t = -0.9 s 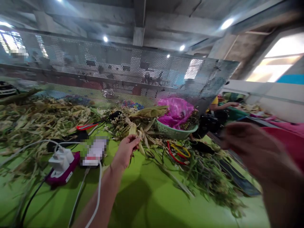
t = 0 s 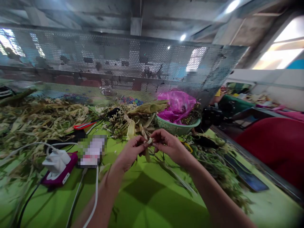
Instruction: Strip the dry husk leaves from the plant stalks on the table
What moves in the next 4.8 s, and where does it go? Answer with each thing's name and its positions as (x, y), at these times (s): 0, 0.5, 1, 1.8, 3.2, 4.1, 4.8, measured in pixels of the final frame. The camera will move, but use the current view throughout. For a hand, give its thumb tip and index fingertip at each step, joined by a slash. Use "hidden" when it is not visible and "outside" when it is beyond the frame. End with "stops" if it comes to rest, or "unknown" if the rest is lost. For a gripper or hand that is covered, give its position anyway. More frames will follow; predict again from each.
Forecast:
small dry corn husk bundle: (147, 146) (148, 148) (145, 147) (147, 149) (143, 147) (145, 147) (145, 140)
left hand: (152, 143)/(149, 144) (153, 145)/(148, 145) (148, 143)/(145, 144) (152, 147)/(149, 147) (144, 145)/(144, 144) (146, 145)/(145, 145) (145, 140)/(142, 141)
right hand: (154, 143)/(152, 138) (151, 142)/(152, 143) (157, 145)/(156, 146) (154, 143)/(154, 143) (150, 150)/(148, 154) (150, 149)/(150, 155) (149, 144)/(148, 143)

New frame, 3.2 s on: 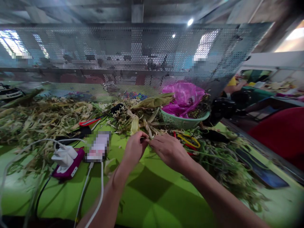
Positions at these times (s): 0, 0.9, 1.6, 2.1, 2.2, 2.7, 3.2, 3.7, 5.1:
small dry corn husk bundle: (147, 142) (149, 142) (149, 135) (154, 138) (154, 137) (150, 142) (149, 143) (150, 145) (153, 150)
left hand: (148, 140)/(148, 139) (150, 140)/(149, 140) (148, 135)/(145, 136) (155, 142)/(155, 133) (152, 138)/(154, 133) (147, 137)/(147, 137) (148, 138)/(147, 139) (146, 135)/(146, 137) (151, 138)/(150, 138)
right hand: (154, 145)/(153, 149) (154, 145)/(154, 150) (153, 139)/(152, 138) (156, 135)/(155, 136) (156, 135)/(155, 136) (154, 137)/(154, 139) (154, 138)/(153, 140) stops

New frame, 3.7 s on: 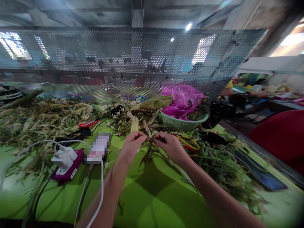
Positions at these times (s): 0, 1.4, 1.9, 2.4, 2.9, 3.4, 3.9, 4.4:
small dry corn husk bundle: (150, 146) (153, 152) (154, 154) (156, 153) (155, 151) (153, 152) stops
left hand: (146, 136)/(146, 139) (151, 140)/(150, 140) (153, 144)/(148, 142) (156, 144)/(152, 143) (154, 143)/(151, 140) (154, 143)/(149, 140) (149, 142)/(149, 140) (147, 140)/(151, 139)

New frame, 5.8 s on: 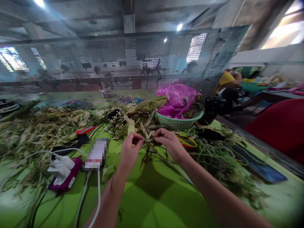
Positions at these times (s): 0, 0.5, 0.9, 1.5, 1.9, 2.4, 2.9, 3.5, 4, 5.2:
left hand: (142, 140)/(142, 139) (146, 140)/(143, 141) (144, 141)/(144, 140) (146, 144)/(146, 143) (148, 142)/(145, 140) (148, 142)/(144, 141) (146, 143)/(145, 141) (148, 143)/(144, 140) (148, 142)/(143, 140) (141, 142)/(142, 139)
right hand: (155, 139)/(156, 139) (153, 137)/(154, 138) (155, 139)/(155, 140) (151, 142)/(150, 143) (150, 142)/(148, 143) (150, 143)/(147, 144) (151, 142)/(147, 142) (152, 141)/(151, 142) (151, 142)/(149, 143) (159, 140)/(155, 139)

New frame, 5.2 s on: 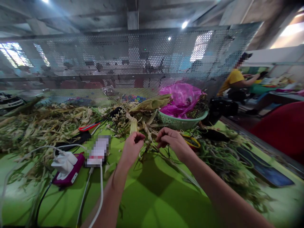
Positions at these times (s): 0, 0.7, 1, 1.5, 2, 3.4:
small dry corn husk bundle: (148, 145) (149, 147) (149, 146) (148, 142) (150, 144) (139, 144)
left hand: (144, 141)/(145, 138) (148, 142)/(150, 145) (149, 142)/(149, 144) (146, 138)/(145, 139) (153, 140)/(150, 139) (143, 137)/(142, 138)
right hand: (162, 139)/(158, 138) (155, 140)/(154, 141) (156, 139)/(155, 140) (154, 138)/(154, 139) (152, 140)/(153, 139) (152, 148)/(154, 156)

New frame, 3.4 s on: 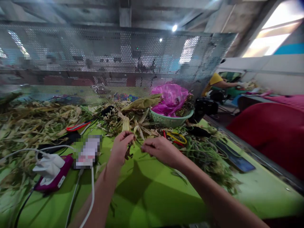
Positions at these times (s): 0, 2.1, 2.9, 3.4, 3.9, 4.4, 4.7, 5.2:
scissors with red and yellow handles: (170, 136) hidden (184, 131) (188, 132) (172, 139) (165, 143) (162, 144) (160, 145)
left hand: (135, 135)/(134, 136) (129, 133)/(128, 135) (130, 133)/(129, 134) (129, 133)/(129, 135) (130, 135)/(130, 135) (132, 135)/(132, 135) (136, 137)/(135, 136) (138, 139)/(137, 137)

